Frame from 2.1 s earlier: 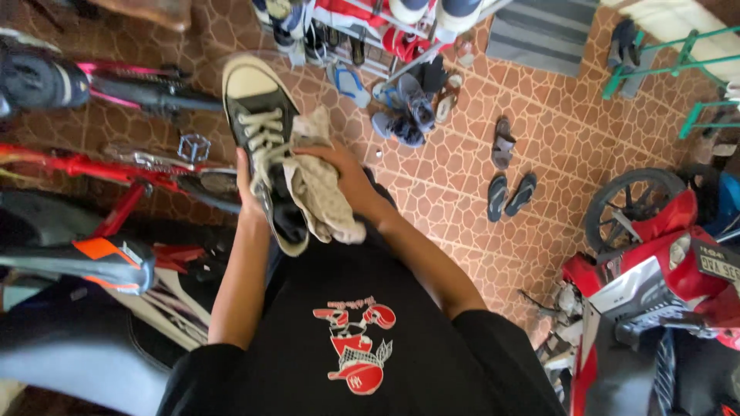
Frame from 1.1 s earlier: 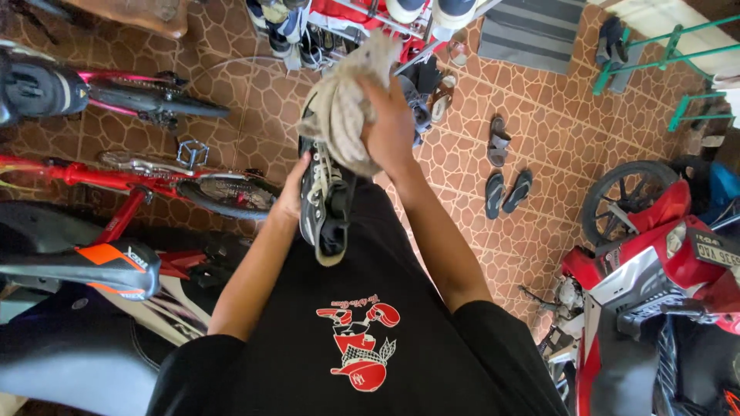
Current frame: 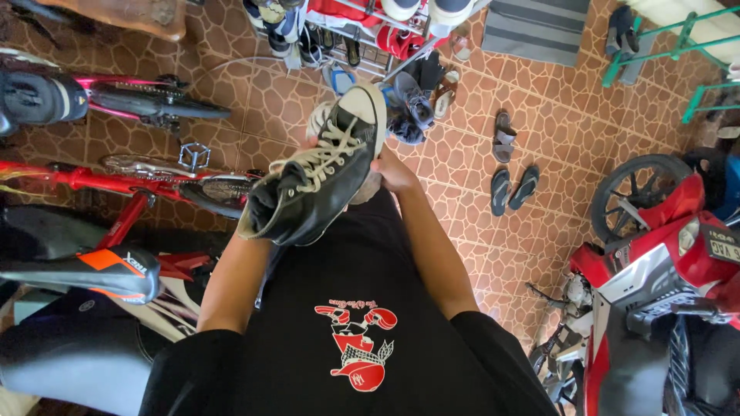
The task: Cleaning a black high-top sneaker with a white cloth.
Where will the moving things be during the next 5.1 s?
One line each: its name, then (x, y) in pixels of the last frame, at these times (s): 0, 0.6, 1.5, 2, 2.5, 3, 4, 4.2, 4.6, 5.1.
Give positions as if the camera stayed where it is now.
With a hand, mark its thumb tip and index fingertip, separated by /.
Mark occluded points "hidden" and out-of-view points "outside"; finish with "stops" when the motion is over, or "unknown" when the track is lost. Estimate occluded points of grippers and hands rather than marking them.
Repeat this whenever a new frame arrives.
black high-top sneaker: (320, 168) (377, 158) (454, 131) (401, 115) (374, 133) (379, 128) (373, 151) (367, 154) (338, 125) (311, 135)
white cloth: (368, 185) (428, 164) (476, 149) (437, 130) (429, 161) (436, 143) (428, 79) (381, 110) (358, 163) (343, 156)
left hand: (271, 125)/(309, 133) (337, 105)/(365, 120) (449, 141)/(430, 141) (397, 134)/(398, 131) (354, 158)/(358, 142) (371, 155)/(359, 130) (367, 173)/(356, 151) (365, 181)/(355, 161) (360, 180)/(353, 161) (338, 166)/(333, 150)
right hand: (379, 162)/(360, 128) (427, 147)/(395, 120) (478, 100)/(471, 82) (448, 182)/(442, 157) (422, 148)/(419, 112) (426, 155)/(425, 116) (427, 127)/(418, 92) (417, 158)/(395, 135) (399, 197)/(384, 184) (381, 197)/(367, 178)

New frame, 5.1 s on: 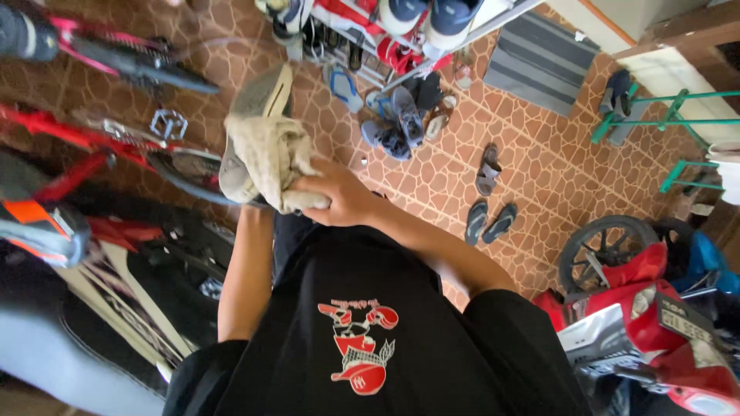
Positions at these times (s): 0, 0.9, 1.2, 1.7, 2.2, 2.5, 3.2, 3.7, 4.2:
black high-top sneaker: (257, 129) (237, 136) (240, 150) (249, 152) (246, 136) (258, 130) (253, 120) (215, 124) (241, 155)
white cloth: (272, 159) (186, 77) (174, 84) (228, 93) (210, 83) (274, 73) (336, 78) (262, 174) (300, 139)
left hand: (279, 167)/(280, 149) (236, 130)/(241, 118) (229, 126)/(225, 137) (231, 130)/(220, 140) (225, 106)/(221, 117) (244, 116)/(268, 124) (223, 124)/(247, 129) (208, 145)/(230, 146) (193, 162)/(214, 159)
right hand: (307, 209)/(292, 187) (183, 145)/(162, 111) (216, 95)/(197, 73) (254, 120)/(238, 100) (258, 139)/(232, 121) (295, 95)/(305, 76) (328, 88)/(337, 73) (267, 189)/(264, 161) (305, 117)/(309, 103)

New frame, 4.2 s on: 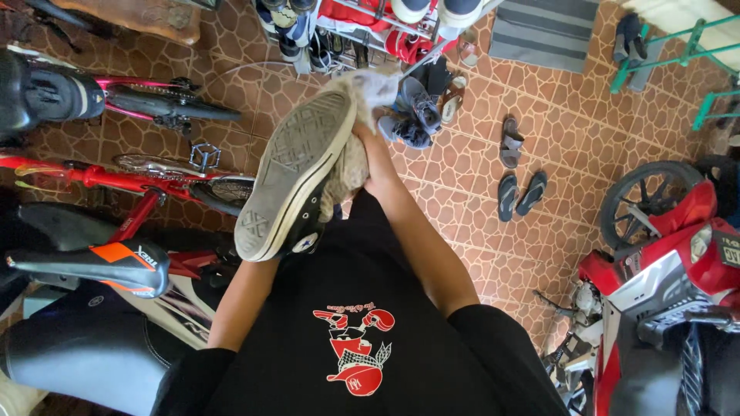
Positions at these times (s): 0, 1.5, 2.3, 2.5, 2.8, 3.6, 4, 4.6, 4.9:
black high-top sneaker: (295, 173) (340, 147) (381, 92) (399, 96) (417, 101) (419, 90) (419, 140) (408, 143) (395, 122)
white cloth: (353, 144) (428, 86) (421, 121) (430, 116) (446, 149) (453, 153) (401, 88) (371, 95) (400, 68)
left hand: (256, 189)/(270, 183) (331, 152)/(336, 144) (369, 94)/(358, 106) (400, 91)/(375, 109) (423, 92)/(399, 93) (446, 151)/(429, 139) (423, 162)/(414, 158) (399, 171)/(402, 168) (389, 172)/(389, 169)
right hand: (357, 122)/(354, 109) (443, 97)/(422, 90) (442, 147)/(417, 106) (432, 165)/(413, 115) (439, 168)/(417, 117) (454, 134)/(414, 114) (440, 122)/(432, 97) (390, 124)/(378, 110) (405, 102)/(399, 76)

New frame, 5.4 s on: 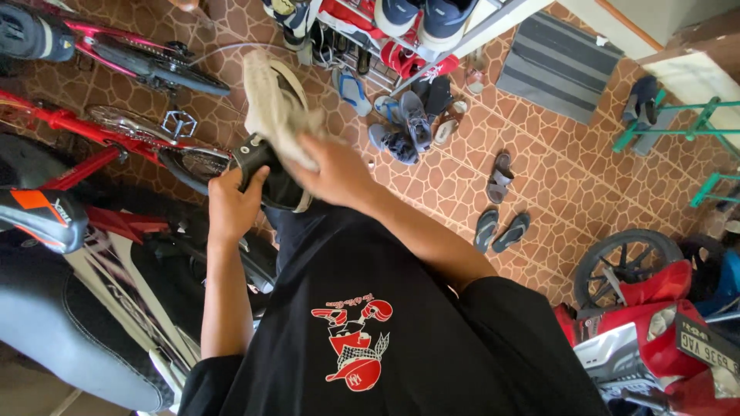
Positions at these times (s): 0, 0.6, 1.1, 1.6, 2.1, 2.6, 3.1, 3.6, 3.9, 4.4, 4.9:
black high-top sneaker: (275, 156) (267, 148) (265, 171) (280, 166) (266, 116) (288, 187) (279, 152) (236, 142) (257, 141) (270, 150) (284, 157)
white cloth: (277, 113) (311, 153) (293, 121) (306, 136) (267, 143) (315, 189) (315, 129) (326, 127) (332, 143) (327, 175) (336, 180)
left hand: (266, 169)/(257, 171) (276, 173)/(276, 177) (267, 182)/(267, 181) (274, 183)/(274, 183) (276, 192)/(276, 178) (285, 212)/(285, 213) (277, 184)/(271, 188) (221, 165)/(225, 160) (224, 164)/(235, 152) (226, 195)/(258, 171) (264, 192)/(266, 179)
right hand: (294, 165)/(295, 137) (300, 209)/(298, 193) (292, 186)/(286, 161) (301, 150)/(293, 127) (278, 177)/(259, 148) (285, 181)/(292, 155) (319, 156)/(314, 132) (308, 175)/(308, 157) (335, 169)/(339, 144) (318, 182)/(302, 158) (329, 175)/(320, 160)

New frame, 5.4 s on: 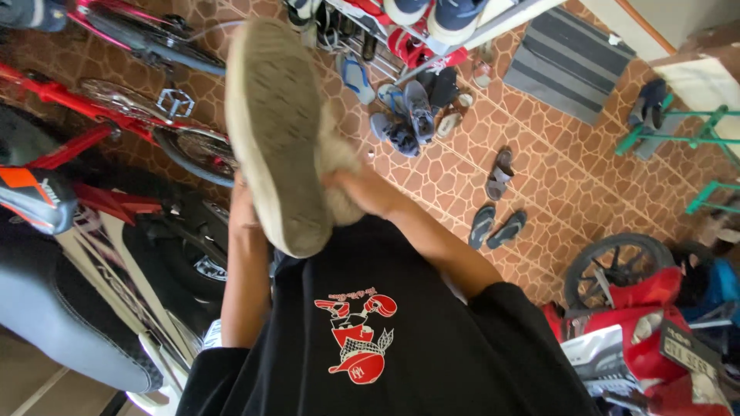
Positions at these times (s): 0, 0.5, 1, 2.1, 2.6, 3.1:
black high-top sneaker: (277, 139) (263, 126) (272, 130) (255, 153) (197, 111) (190, 106)
white cloth: (338, 168) (327, 167) (327, 107) (282, 107) (252, 63) (270, 108)
left hand: (260, 165)/(265, 154) (257, 171)/(263, 159) (272, 188)/(275, 172) (246, 171)/(243, 172) (188, 136)/(173, 135) (180, 123)/(172, 129)
right hand: (335, 168)/(326, 155) (326, 172)/(312, 162) (336, 147)/(324, 125) (306, 142)/(301, 117) (262, 130)/(262, 99) (258, 133)/(268, 107)

